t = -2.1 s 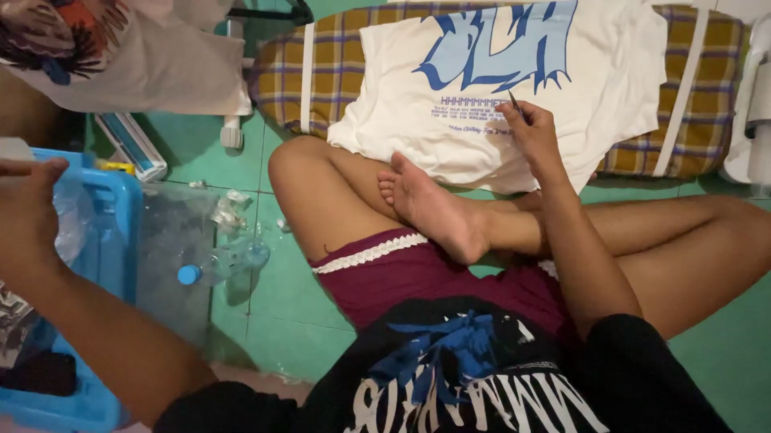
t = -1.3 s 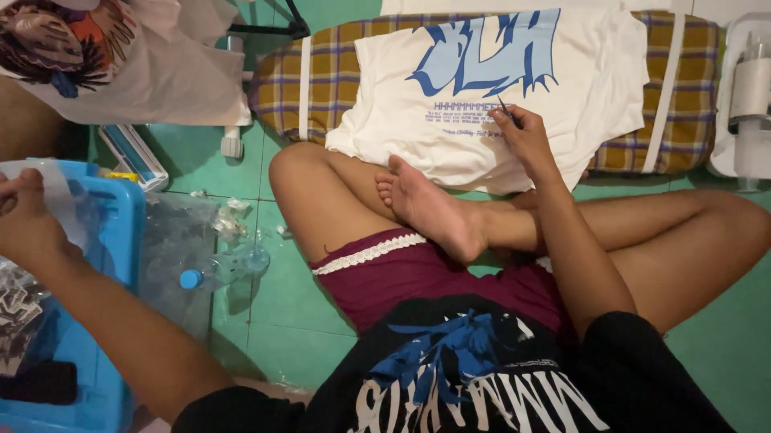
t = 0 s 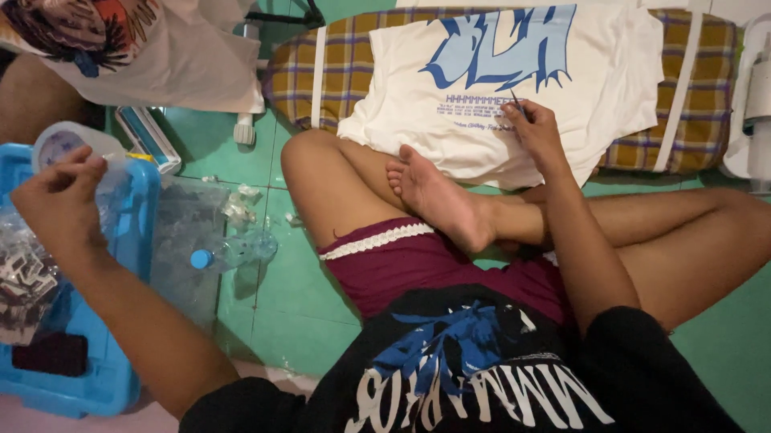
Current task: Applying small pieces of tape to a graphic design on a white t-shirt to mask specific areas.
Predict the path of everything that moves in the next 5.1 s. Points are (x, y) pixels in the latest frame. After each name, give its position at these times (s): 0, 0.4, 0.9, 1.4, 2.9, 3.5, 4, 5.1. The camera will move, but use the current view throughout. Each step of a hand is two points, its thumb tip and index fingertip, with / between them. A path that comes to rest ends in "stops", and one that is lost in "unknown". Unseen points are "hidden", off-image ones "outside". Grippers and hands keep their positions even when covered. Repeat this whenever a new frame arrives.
roll of clear tape: (77, 154) (77, 154) (77, 154) (77, 154) (77, 154) (80, 182) (77, 189) hidden
small blue-handled cutter: (519, 105) (513, 109) (505, 117) (483, 140) (24, 103) hidden hidden hidden
small piece of clear tape: (108, 166) (204, 128) (382, 65) (465, 96) (583, 90) (622, 89) (629, 73) (582, 10)
left hand: (104, 158)/(100, 167) (172, 122)/(173, 126) (376, 77)/(367, 91) (473, 128)/(476, 122) (86, 107)/(35, 84) (93, 157)/(56, 145) (79, 156)/(24, 177) (572, 16)/(571, 28)
right hand: (506, 105)/(503, 112) (500, 108)/(497, 109) (517, 101)/(481, 96) (464, 138)/(492, 86) (576, 87)/(586, 76) (607, 90)/(633, 65) (608, 79)/(638, 50) (584, 7)/outside

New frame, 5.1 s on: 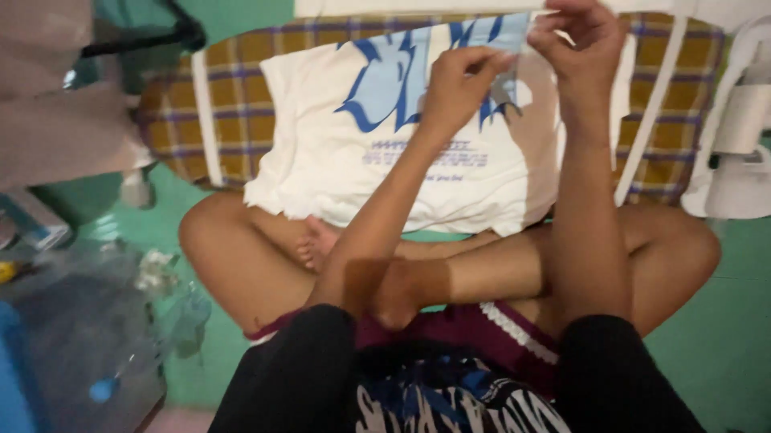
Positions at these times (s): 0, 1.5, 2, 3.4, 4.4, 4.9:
small piece of clear tape: (520, 42) (510, 35) (513, 24) (526, 54) (517, 29) (507, 29)
left hand: (507, 57)/(508, 62) (496, 76)/(488, 57) (496, 79)/(489, 25) (494, 89)/(487, 4) (495, 83)/(493, 45) (493, 83)/(485, 51)
right hand: (524, 34)/(542, 10) (509, 31)/(512, 17) (515, 27)/(512, 17) (539, 50)/(540, 47) (506, 28)/(513, 15) (500, 39)/(517, 19)

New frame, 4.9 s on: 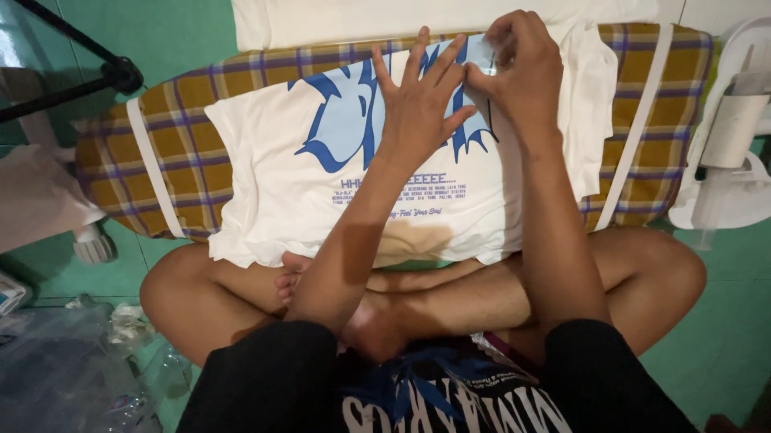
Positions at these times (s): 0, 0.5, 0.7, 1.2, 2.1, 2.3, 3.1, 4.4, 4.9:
small piece of clear tape: (484, 54) (483, 55) (485, 43) (488, 59) (490, 49) (485, 49) (499, 49) (486, 62) (518, 57)
left hand: (473, 108)/(462, 77) (473, 107)/(463, 75) (474, 109)/(468, 67) (472, 111)/(469, 40) (473, 111)/(470, 69) (472, 111)/(465, 71) (470, 106)/(468, 69) (472, 111)/(454, 23) (478, 106)/(461, 34)
right hand: (477, 63)/(494, 44) (487, 55)/(497, 45) (486, 53)/(502, 17) (492, 59)/(488, 57) (484, 54)/(496, 46) (482, 53)/(491, 45) (479, 61)/(492, 40) (490, 59)/(491, 55) (514, 42)/(536, 28)

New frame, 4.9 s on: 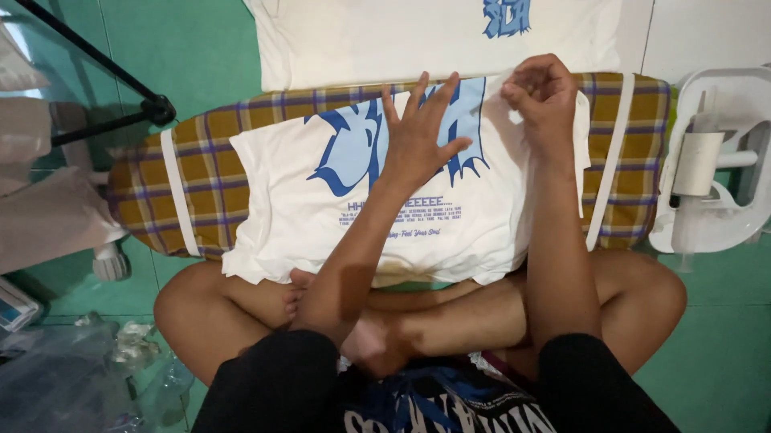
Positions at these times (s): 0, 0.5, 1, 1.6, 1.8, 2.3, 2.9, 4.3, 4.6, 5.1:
small piece of clear tape: (504, 96) (474, 98) (500, 93) (482, 87) (481, 85) (482, 80) (482, 79) (516, 107) (466, 93) (469, 92)
left hand: (471, 138)/(454, 77) (455, 107)/(457, 103) (470, 120)/(462, 90) (477, 145)/(465, 108) (475, 144)/(473, 99) (474, 145)/(476, 102) (474, 145)/(475, 107) (477, 150)/(459, 75) (478, 147)/(450, 89) (474, 147)/(468, 112)
right hand: (499, 84)/(517, 73) (459, 109)/(481, 56) (501, 84)/(506, 80) (491, 78)/(492, 65) (490, 80)/(486, 69) (480, 88)/(490, 55) (488, 77)/(490, 59) (512, 91)/(518, 87) (470, 98)/(465, 93) (474, 94)/(466, 86)

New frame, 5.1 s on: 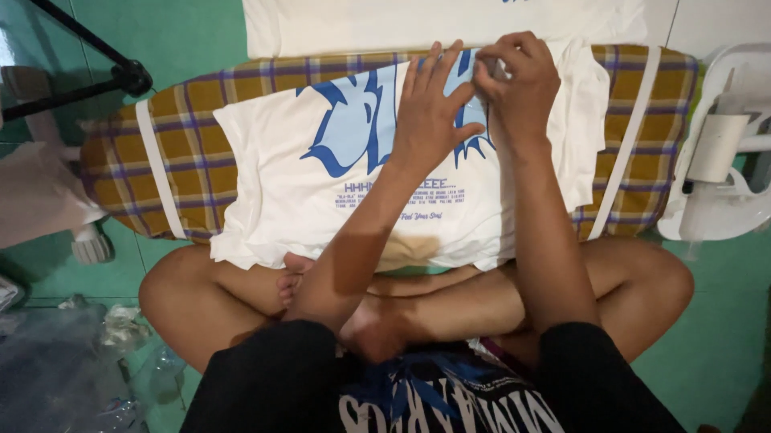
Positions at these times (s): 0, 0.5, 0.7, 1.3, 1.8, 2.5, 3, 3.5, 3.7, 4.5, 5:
small piece of clear tape: (479, 67) (482, 87) (486, 91) (489, 75) (550, 21) (492, 91) (489, 90) (525, 34) (485, 64) (489, 96) (490, 90)
left hand: (481, 128)/(477, 90) (489, 123)/(463, 70) (485, 135)/(464, 51) stops
right hand: (484, 70)/(477, 61) (483, 105)/(490, 69) (478, 122)/(482, 94) (502, 67)/(502, 70) (572, 26)/(571, 36) (487, 105)/(480, 81) (487, 95)/(486, 93) (536, 42)/(553, 40) (504, 82)/(500, 77) (492, 116)/(479, 88) (487, 98)/(484, 94)

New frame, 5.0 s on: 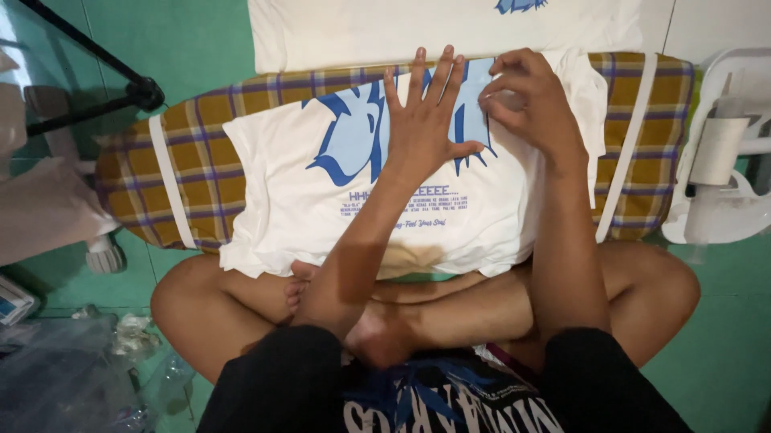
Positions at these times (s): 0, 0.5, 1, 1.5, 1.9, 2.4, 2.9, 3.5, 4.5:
small piece of clear tape: (489, 96) (511, 60) (476, 90) (478, 91) (515, 55) (487, 95) (484, 97) (485, 96) (546, 38)
left hand: (482, 149)/(460, 59) (482, 148)/(460, 58) (483, 146)/(461, 58) (482, 146)/(461, 59) (483, 148)/(461, 58) (483, 148)/(462, 58) (483, 148)/(461, 58) (483, 147)/(462, 59) (484, 149)/(477, 67)
right hand: (487, 104)/(484, 100) (526, 45)/(527, 46) (475, 92)/(475, 88) (475, 95)/(476, 83) (536, 40)/(534, 48) (487, 93)/(481, 88) (485, 99)/(477, 97) (482, 100)/(474, 88) (564, 32)/(558, 32)

